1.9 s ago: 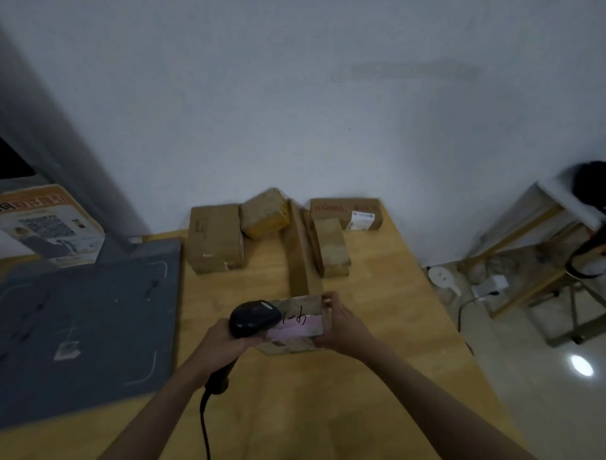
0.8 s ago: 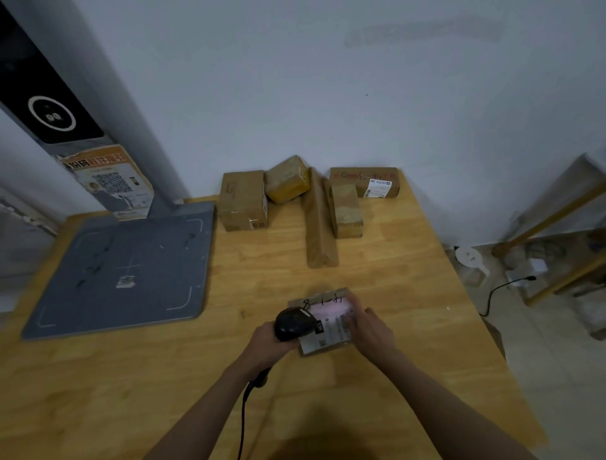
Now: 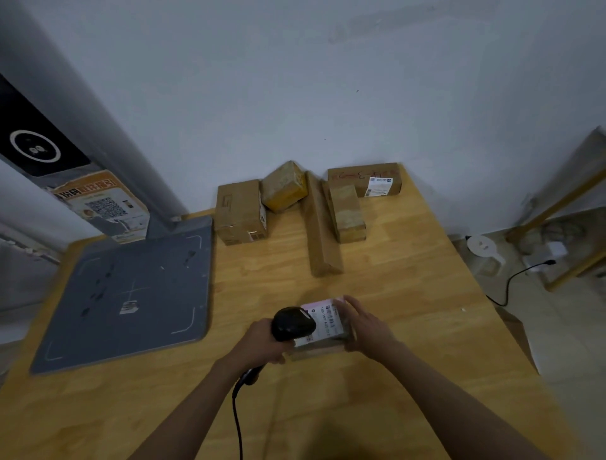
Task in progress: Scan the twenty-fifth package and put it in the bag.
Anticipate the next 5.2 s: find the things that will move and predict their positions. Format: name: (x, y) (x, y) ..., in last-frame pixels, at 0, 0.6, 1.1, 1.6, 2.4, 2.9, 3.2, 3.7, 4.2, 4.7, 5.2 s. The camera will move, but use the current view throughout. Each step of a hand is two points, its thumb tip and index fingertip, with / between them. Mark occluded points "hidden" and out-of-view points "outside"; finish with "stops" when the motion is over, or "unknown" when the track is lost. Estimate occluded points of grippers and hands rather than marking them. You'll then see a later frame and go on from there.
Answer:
black corded barcode scanner: (291, 324) (312, 360) (309, 368) (303, 369) (290, 379) (326, 445) outside outside outside outside outside
small box with pink and white label: (320, 326) (328, 373) (329, 373) (329, 373) (329, 410) outside outside outside outside outside outside
left hand: (289, 346)/(289, 341) (299, 378)/(298, 373) (300, 388)/(301, 379) (293, 388)/(292, 382) (299, 401)/(301, 393) outside outside outside outside outside outside
right hand: (348, 350)/(336, 300) (358, 384)/(341, 336) (359, 384)/(342, 336) (360, 386)/(341, 338) (356, 436)/(365, 362) outside outside outside outside outside outside

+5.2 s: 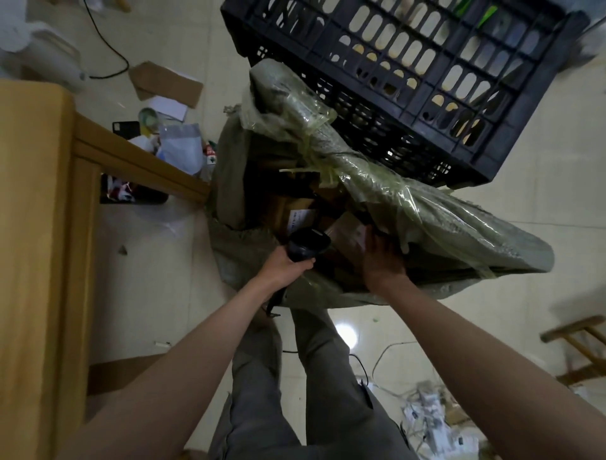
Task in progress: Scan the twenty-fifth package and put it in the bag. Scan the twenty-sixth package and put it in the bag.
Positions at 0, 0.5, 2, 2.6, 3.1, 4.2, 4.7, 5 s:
black corded barcode scanner: (306, 245) (285, 265) outside outside outside outside outside outside
small box with pink and white label: (348, 237) (331, 226) hidden hidden hidden hidden hidden hidden
large green woven bag: (355, 209) (355, 219) (94, 357) hidden hidden hidden hidden hidden
left hand: (315, 260)/(309, 248) (285, 284)/(285, 279) outside outside outside outside outside outside
right hand: (364, 260)/(373, 225) (332, 338)/(323, 341) outside outside outside outside outside outside

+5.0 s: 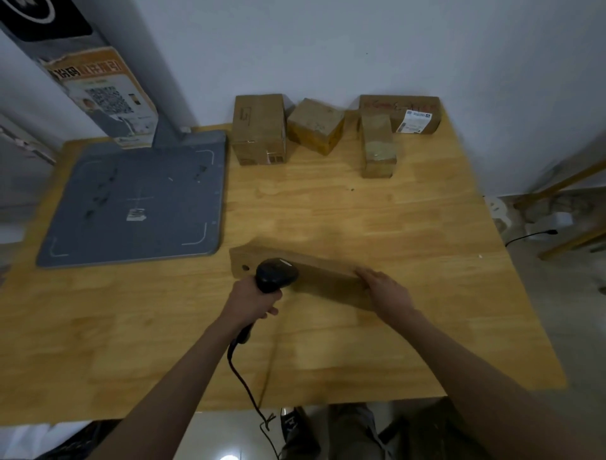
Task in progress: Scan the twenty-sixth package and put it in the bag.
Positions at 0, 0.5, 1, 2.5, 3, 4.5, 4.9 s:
black corded barcode scanner: (274, 275) (258, 293) (228, 311) (221, 343) (217, 349) (281, 288) (380, 405)
long narrow cardboard package: (305, 277) (300, 292) (291, 309) (311, 341) (311, 340) (349, 343) outside
left hand: (278, 295)/(278, 289) (264, 311)/(262, 308) (232, 335)/(232, 329) (202, 362)/(217, 346) (195, 366)/(213, 349) (285, 308)/(280, 304) (366, 430)/(356, 420)
right hand: (369, 288)/(356, 268) (355, 322)/(356, 288) (332, 336)/(331, 292) (349, 390)/(312, 349) (357, 396)/(317, 353) (419, 390)/(459, 370) outside

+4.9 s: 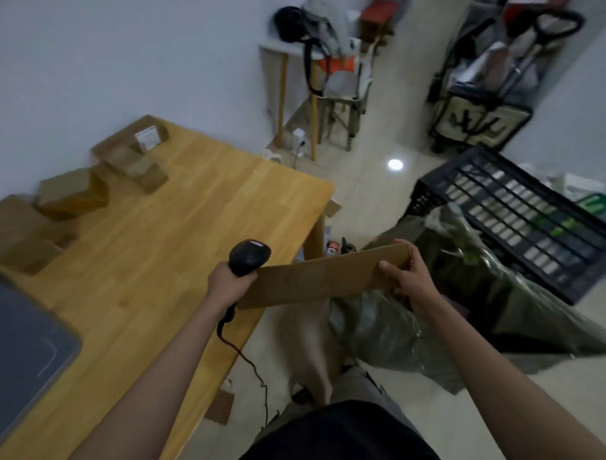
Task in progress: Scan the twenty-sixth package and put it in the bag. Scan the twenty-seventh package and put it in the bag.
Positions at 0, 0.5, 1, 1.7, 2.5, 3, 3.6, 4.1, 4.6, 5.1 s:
black corded barcode scanner: (247, 258) (385, 267) (420, 285) (393, 288) (390, 319) (385, 321) (363, 293) (223, 255) (124, 252) (116, 205)
long narrow cardboard package: (324, 276) (457, 323) (474, 306) (405, 298) (405, 340) (393, 340) (393, 340) (393, 340) hidden hidden
large green woven bag: (454, 299) (454, 299) (454, 299) (454, 299) (457, 304) (461, 306) (464, 305) (430, 301) (430, 301) hidden
left hand: (254, 275)/(248, 279) (389, 285)/(384, 277) (422, 302)/(414, 296) (393, 304)/(389, 301) (389, 332)/(385, 326) (382, 334)/(380, 330) (364, 310)/(363, 313) (233, 273)/(232, 279) (139, 264)/(141, 268) (132, 213)/(132, 215)
right hand: (379, 263)/(392, 242) (541, 347)/(557, 335) (511, 334)/(533, 321) (451, 302)/(460, 294) (448, 359)/(454, 371) (397, 394)/(398, 390) (404, 375)/(404, 379) (293, 264)/(293, 261) (197, 227)/(201, 225) (171, 175)/(176, 174)

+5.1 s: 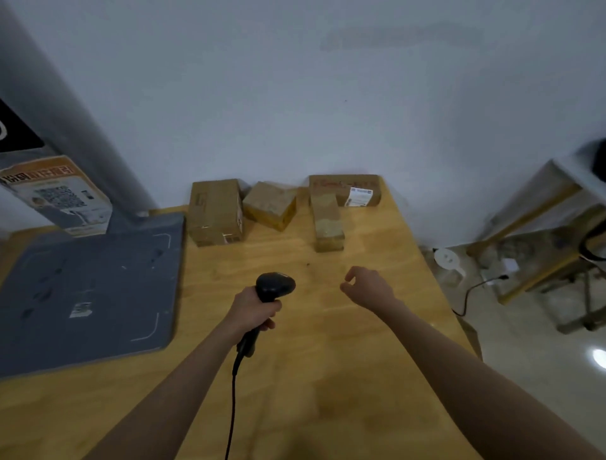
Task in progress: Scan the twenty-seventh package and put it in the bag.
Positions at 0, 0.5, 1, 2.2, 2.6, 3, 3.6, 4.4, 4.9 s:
black corded barcode scanner: (273, 287) (270, 287) (247, 306) (223, 364) (222, 377) (228, 366) (241, 376) (230, 379) (289, 400)
small oblong taped cardboard box: (327, 222) (325, 212) (297, 286) (274, 356) (271, 363) (274, 349) (277, 346) (276, 348) (334, 428)
left hand: (277, 308)/(275, 308) (273, 303)/(273, 304) (256, 320)/(255, 319) (230, 381)/(228, 380) (224, 399)/(222, 382) (226, 387)/(227, 374) (236, 399)/(238, 374) (227, 404)/(230, 383) (280, 430)/(282, 412)
right hand: (341, 283)/(348, 278) (313, 236)/(328, 219) (305, 318)/(317, 281) (301, 372)/(301, 348) (288, 393)/(291, 334) (278, 393)/(300, 350) (273, 393)/(304, 351) (275, 394)/(304, 355) outside/(372, 446)

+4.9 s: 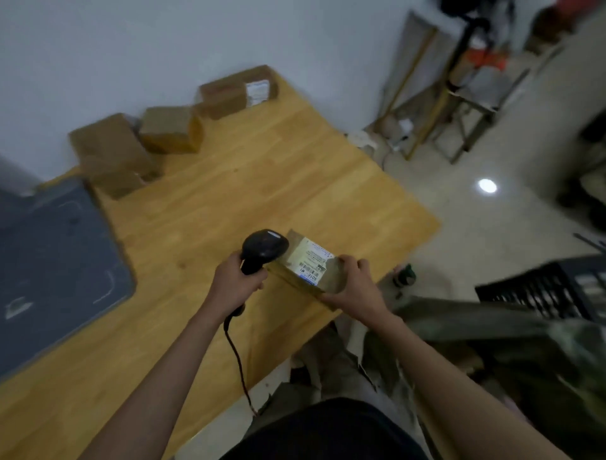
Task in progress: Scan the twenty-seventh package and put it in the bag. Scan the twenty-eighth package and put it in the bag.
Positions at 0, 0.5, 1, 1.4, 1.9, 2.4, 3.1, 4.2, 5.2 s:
black corded barcode scanner: (262, 249) (432, 332) (459, 385) (454, 382) (406, 308) (232, 265) (130, 216) (88, 155) (219, 258)
small oblong taped cardboard box: (309, 265) (463, 362) (484, 430) (487, 427) hidden hidden hidden hidden hidden
large brown cardboard box: (116, 155) (116, 155) (116, 155) (116, 155) (116, 155) (116, 155) (116, 155) (122, 153) (243, 239)
left hand: (265, 271)/(260, 261) (423, 353)/(422, 345) (451, 403)/(454, 397) (451, 401)/(446, 384) (404, 327)/(400, 325) (240, 283)/(233, 283) (146, 228)/(141, 230) (98, 156)/(96, 158) (228, 261)/(228, 268)
right hand: (318, 297)/(339, 258) (451, 396)/(495, 369) (482, 439)/(504, 427) (486, 424)/(493, 424) (422, 341)/(421, 331) (282, 277)/(290, 279) (207, 200)/(214, 204) (132, 151)/(139, 147) (274, 251)/(274, 239)

